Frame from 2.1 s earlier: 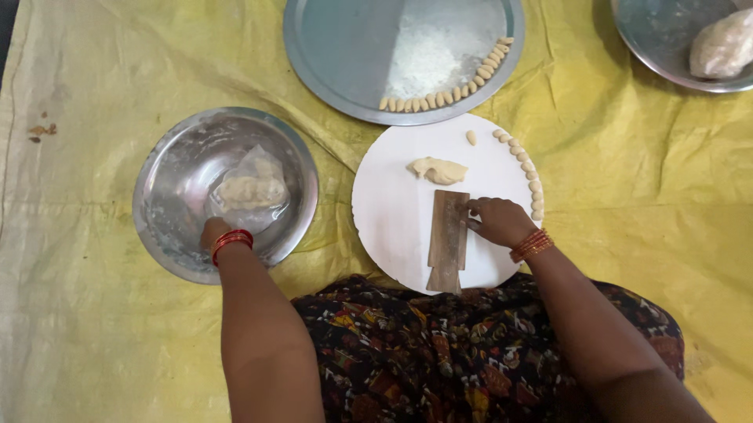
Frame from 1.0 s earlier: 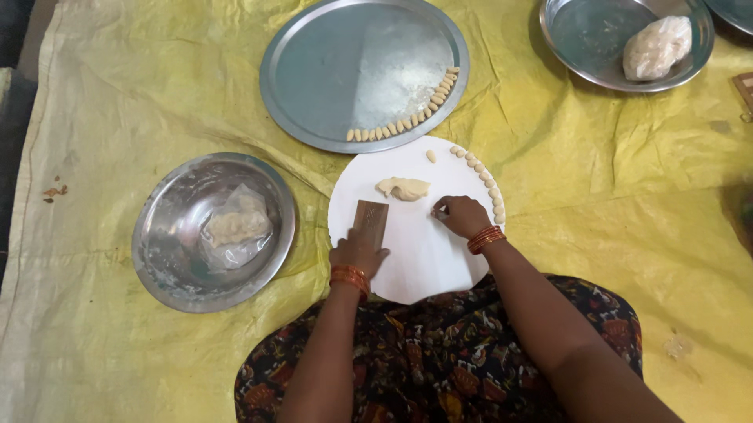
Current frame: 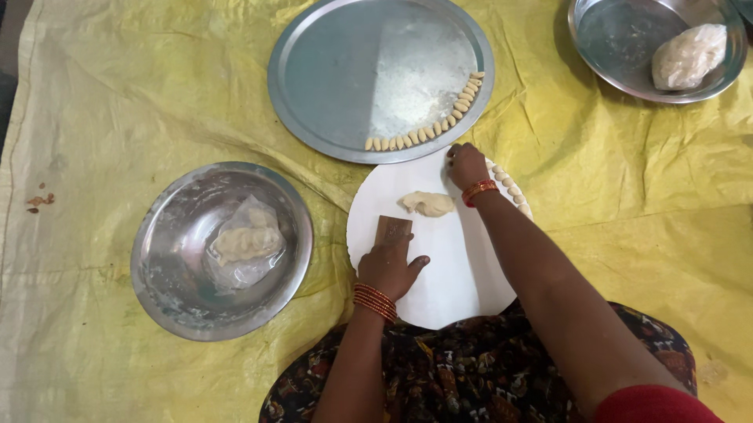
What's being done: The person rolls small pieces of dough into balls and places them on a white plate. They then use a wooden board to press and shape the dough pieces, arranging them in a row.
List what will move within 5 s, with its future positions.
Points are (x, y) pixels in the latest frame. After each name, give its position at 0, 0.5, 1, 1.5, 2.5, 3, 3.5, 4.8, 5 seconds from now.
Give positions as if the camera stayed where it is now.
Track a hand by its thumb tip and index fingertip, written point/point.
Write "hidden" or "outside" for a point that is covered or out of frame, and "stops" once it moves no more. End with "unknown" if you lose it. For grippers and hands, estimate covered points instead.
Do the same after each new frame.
wooden shaping board: (391, 244) (392, 267) (395, 268) (404, 256) (446, 253) (436, 253) stops
unwrapped lump of dough: (428, 204) (422, 206) (375, 198) (387, 189) stops
small dough piece: (495, 169) (495, 169) (495, 169) (495, 169) (489, 193) (470, 215) (454, 226) (442, 227) (439, 229)
left hand: (429, 260)/(410, 236) (398, 250)/(374, 237) (390, 255)/(368, 248) (422, 289)/(383, 243) (452, 265)/(430, 248) (442, 269)/(420, 252) (437, 270)/(419, 255) stops
right hand: (451, 164)/(451, 157) (420, 215)/(418, 187) (386, 201)/(377, 188) (494, 193)/(490, 179) (490, 190)/(480, 187) (466, 213)/(465, 214) (449, 229)/(454, 226) (439, 224)/(458, 212) (447, 209)/(453, 207)

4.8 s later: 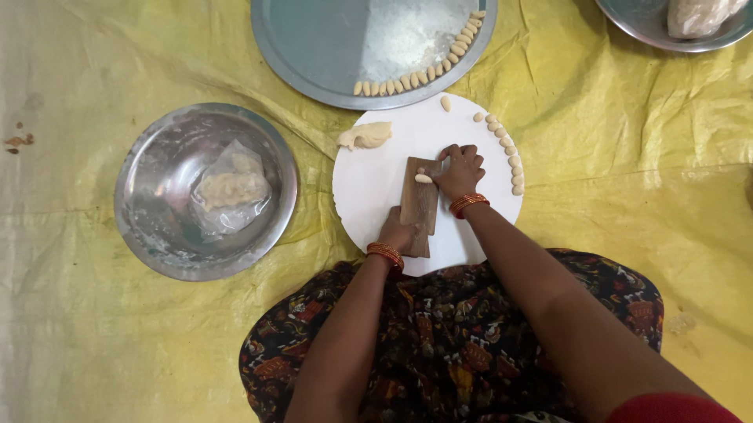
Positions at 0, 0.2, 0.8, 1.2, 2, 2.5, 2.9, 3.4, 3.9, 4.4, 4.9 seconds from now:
small dough piece: (424, 179) (421, 180) (432, 157) (455, 102) stops
small dough piece: (478, 118) (478, 118) (478, 118) (473, 128) (464, 148) (438, 182) (432, 186) (425, 197) (426, 181) (426, 179) (432, 169)
right hand: (421, 175)/(441, 163) (429, 160)/(437, 158) (435, 161)/(432, 152) (455, 101)/(454, 95) (459, 153)/(462, 145) (433, 185)/(441, 177) (430, 189)/(439, 185) (422, 201)/(444, 180) (423, 177)/(450, 160) (423, 184)/(423, 172) (431, 173)/(428, 165)

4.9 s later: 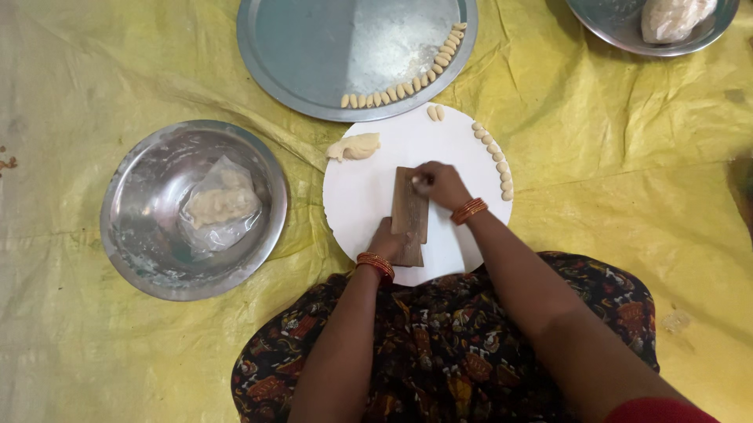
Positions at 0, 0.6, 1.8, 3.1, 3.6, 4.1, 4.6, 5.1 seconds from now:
small dough piece: (418, 180) (448, 108) (447, 115) stops
small dough piece: (476, 126) (476, 126) (476, 126) (449, 168) (429, 195) (419, 205) (420, 188) (422, 189)
right hand: (417, 183)/(415, 175) (447, 110)/(447, 102) (449, 146)/(443, 142) (445, 169)/(444, 171) (424, 198)/(435, 193) (417, 212)/(435, 194) (419, 185)/(440, 169) (425, 180)/(428, 174)

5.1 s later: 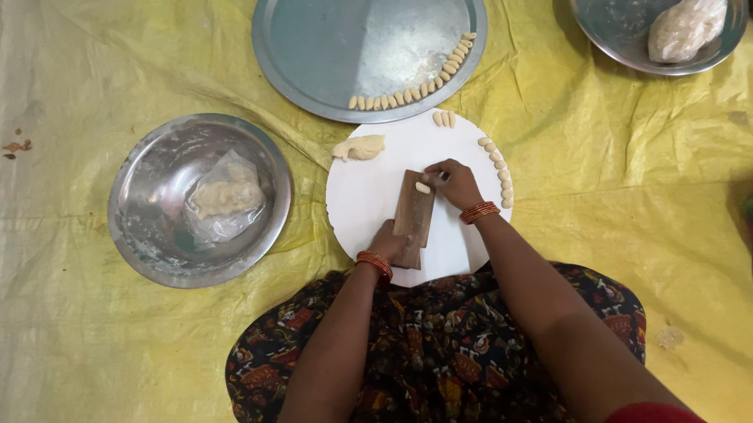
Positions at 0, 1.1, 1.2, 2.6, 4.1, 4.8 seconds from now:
small dough piece: (422, 188) (473, 122) (470, 117) stops
small dough piece: (485, 141) hidden hidden (497, 157) (430, 207) (429, 206)
left hand: (412, 236)/(399, 226) (414, 236)/(399, 225) (414, 236)/(399, 225) (422, 241)/(408, 233) (425, 242)/(428, 245) (428, 237)/(430, 248)
right hand: (427, 180)/(430, 174) (464, 126)/(475, 119) (462, 120)/(472, 113) (497, 161)/(494, 152) (428, 212)/(442, 202) (426, 208)/(444, 191)

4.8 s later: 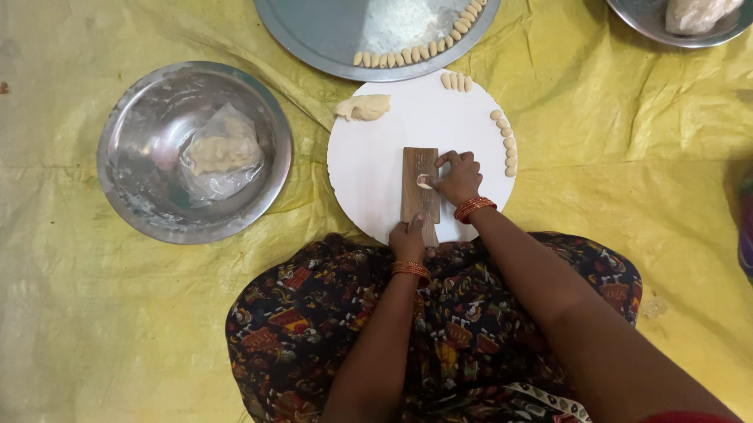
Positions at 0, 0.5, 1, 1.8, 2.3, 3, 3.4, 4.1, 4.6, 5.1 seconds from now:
small dough piece: (424, 182) (424, 168) (428, 164) (485, 98) (478, 93) stops
small dough piece: (497, 115) (497, 115) (497, 115) hidden hidden hidden (469, 146) (455, 154) (433, 182) (429, 184)
right hand: (420, 184)/(440, 167) (424, 164)/(442, 151) (427, 163)/(430, 151) (473, 101)/(480, 95) (494, 90)/(491, 81) (481, 135)/(482, 132) (460, 154)/(460, 144) (451, 156)/(448, 153) (431, 185)/(443, 178) (427, 186)/(449, 170)

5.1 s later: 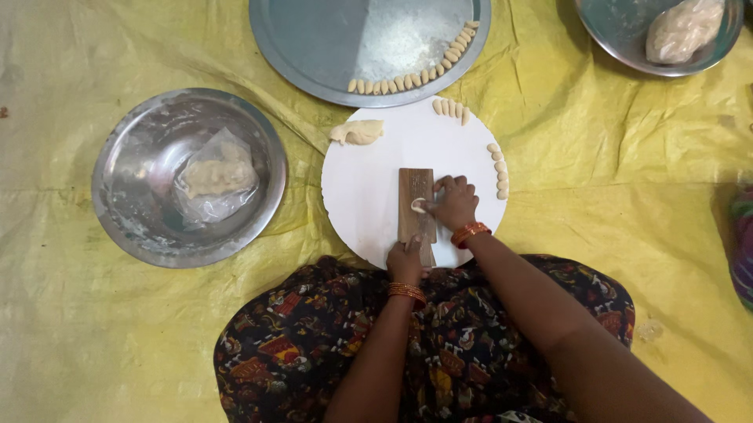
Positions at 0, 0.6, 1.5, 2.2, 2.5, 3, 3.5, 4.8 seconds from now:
small dough piece: (418, 206) (421, 187) (420, 185) (478, 115) (479, 118) (479, 125) (477, 120) (472, 123)
right hand: (416, 207)/(437, 192) (420, 182)/(437, 174) (419, 192)/(413, 180) (472, 120)/(478, 111) (481, 120)/(483, 114) (479, 146)/(488, 127) (473, 122)/(476, 116) (504, 138)/(500, 136)

